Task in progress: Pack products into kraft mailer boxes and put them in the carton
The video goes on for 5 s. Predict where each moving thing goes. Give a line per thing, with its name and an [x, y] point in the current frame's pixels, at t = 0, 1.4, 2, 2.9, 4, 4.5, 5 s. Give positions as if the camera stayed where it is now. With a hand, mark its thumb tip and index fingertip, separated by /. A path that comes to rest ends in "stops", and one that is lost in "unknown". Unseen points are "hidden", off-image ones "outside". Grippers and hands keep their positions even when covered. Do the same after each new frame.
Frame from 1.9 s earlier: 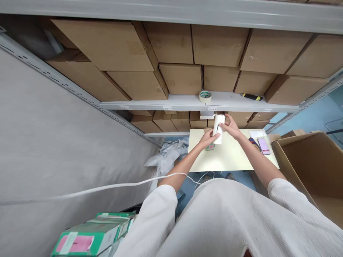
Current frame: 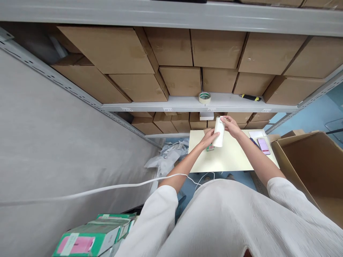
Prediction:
white tumbler bottle: [218, 133] [216, 129] [209, 131] [210, 129] stops
white bottle lid with shiny top: [220, 120] [217, 120] [211, 127] [215, 122] [218, 123] [219, 127] [225, 118]
left hand: [221, 134]/[219, 131] [222, 135]/[217, 126] [213, 131]/[209, 122] [215, 133]/[210, 124] [215, 135]/[214, 125] [214, 136]/[215, 124] [212, 134]/[212, 124]
right hand: [220, 117]/[221, 118] [221, 119]/[219, 117] [214, 125]/[211, 122] [211, 125]/[214, 123] [215, 127]/[213, 116] [222, 131]/[210, 126] [227, 119]/[222, 111]

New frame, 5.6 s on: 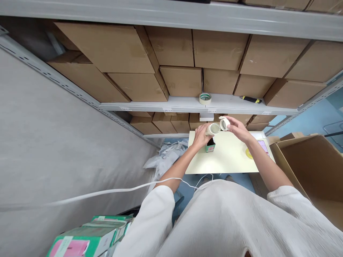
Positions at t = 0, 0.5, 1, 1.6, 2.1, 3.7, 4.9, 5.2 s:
white tumbler bottle: [212, 130] [211, 132] [212, 132] [210, 133] [212, 130] [211, 143] hidden hidden
white bottle lid with shiny top: [225, 124] [220, 130] [220, 128] [219, 132] [222, 125] [212, 139] hidden hidden
left hand: [213, 134]/[212, 124] [214, 137]/[214, 126] [214, 137]/[213, 126] [212, 138]/[212, 127] [213, 137]/[211, 124] [204, 145]/[205, 141] [203, 142]/[201, 136] [202, 140]/[203, 137]
right hand: [226, 125]/[221, 117] [222, 134]/[213, 125] [218, 134]/[215, 118] [219, 136]/[212, 128] [217, 129]/[220, 126] [214, 142]/[211, 136] stops

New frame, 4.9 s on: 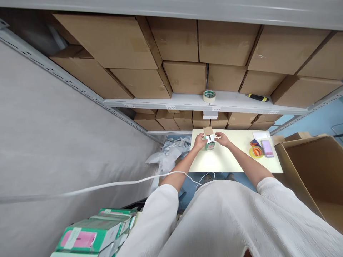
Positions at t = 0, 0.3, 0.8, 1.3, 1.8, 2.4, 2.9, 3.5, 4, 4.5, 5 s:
green and white product box: [210, 142] [210, 142] [210, 142] [209, 142] [199, 131] [196, 129] [199, 129] stops
left hand: [206, 140]/[204, 134] [205, 139]/[206, 135] [208, 142]/[207, 137] [206, 145]/[208, 138] [196, 137]/[197, 129] [196, 137]/[195, 128] [207, 137]/[210, 131] [222, 145]/[226, 142] [233, 156]/[236, 153] [229, 172]/[230, 167] [222, 222]/[222, 214]
right hand: [214, 139]/[215, 135] [216, 139]/[213, 134] [214, 141]/[212, 136] [214, 143]/[212, 139] [202, 133]/[201, 129] [202, 133]/[198, 127] [217, 119]/[215, 114] [253, 123]/[250, 121] [254, 153]/[253, 155] [253, 157]/[251, 156] [238, 189]/[236, 188]

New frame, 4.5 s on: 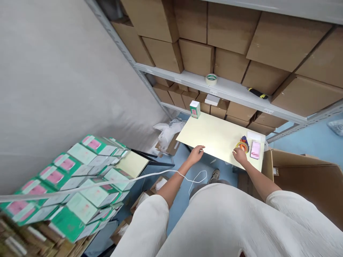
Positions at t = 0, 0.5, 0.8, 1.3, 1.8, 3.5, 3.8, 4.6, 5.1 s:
kraft mailer box with white labels: hidden outside outside outside outside outside outside [4, 244] [139, 176]
left hand: [202, 151]/[205, 148] [177, 185]/[180, 179] [165, 208]/[167, 200] outside/[145, 247] outside outside outside outside [119, 225]/[133, 208]
right hand: [234, 152]/[233, 151] [205, 170]/[205, 169] [192, 180]/[191, 181] [168, 212]/[167, 213] outside outside unknown

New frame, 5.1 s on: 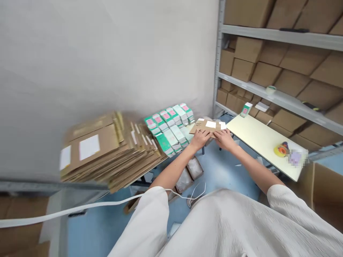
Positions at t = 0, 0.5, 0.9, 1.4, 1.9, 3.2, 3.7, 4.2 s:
kraft mailer box with white labels: [209, 128] [253, 130] [258, 126] [257, 127] [256, 130] [254, 131] [253, 131] [256, 126]
left hand: [208, 137]/[213, 134] [247, 132]/[252, 132] [251, 127]/[255, 128] [246, 128]/[251, 130] [248, 133]/[252, 133] [247, 130]/[247, 127] [248, 127]/[248, 124] unknown
right hand: [215, 138]/[211, 134] [258, 137]/[254, 132] [262, 133]/[259, 129] [254, 135]/[254, 132] [259, 133]/[259, 131] [263, 135]/[265, 136] [264, 135]/[266, 137] [268, 131]/[269, 131]

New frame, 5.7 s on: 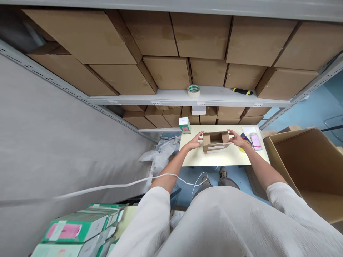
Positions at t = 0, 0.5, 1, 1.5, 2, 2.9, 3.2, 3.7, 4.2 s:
kraft mailer box with white labels: [216, 141] [216, 141] [216, 141] [214, 150] [217, 140] stops
left hand: [202, 145]/[204, 132] [206, 140]/[205, 134] [206, 141]/[206, 134] [205, 148]/[205, 141] [208, 140]/[208, 133] [211, 139]/[213, 133] stops
right hand: [229, 141]/[227, 130] [227, 138]/[227, 135] [227, 142]/[227, 136] [226, 149]/[225, 143] [228, 140]/[226, 134] [240, 138]/[240, 134] [247, 144]/[247, 140] [246, 145]/[245, 140] [244, 137]/[247, 133]

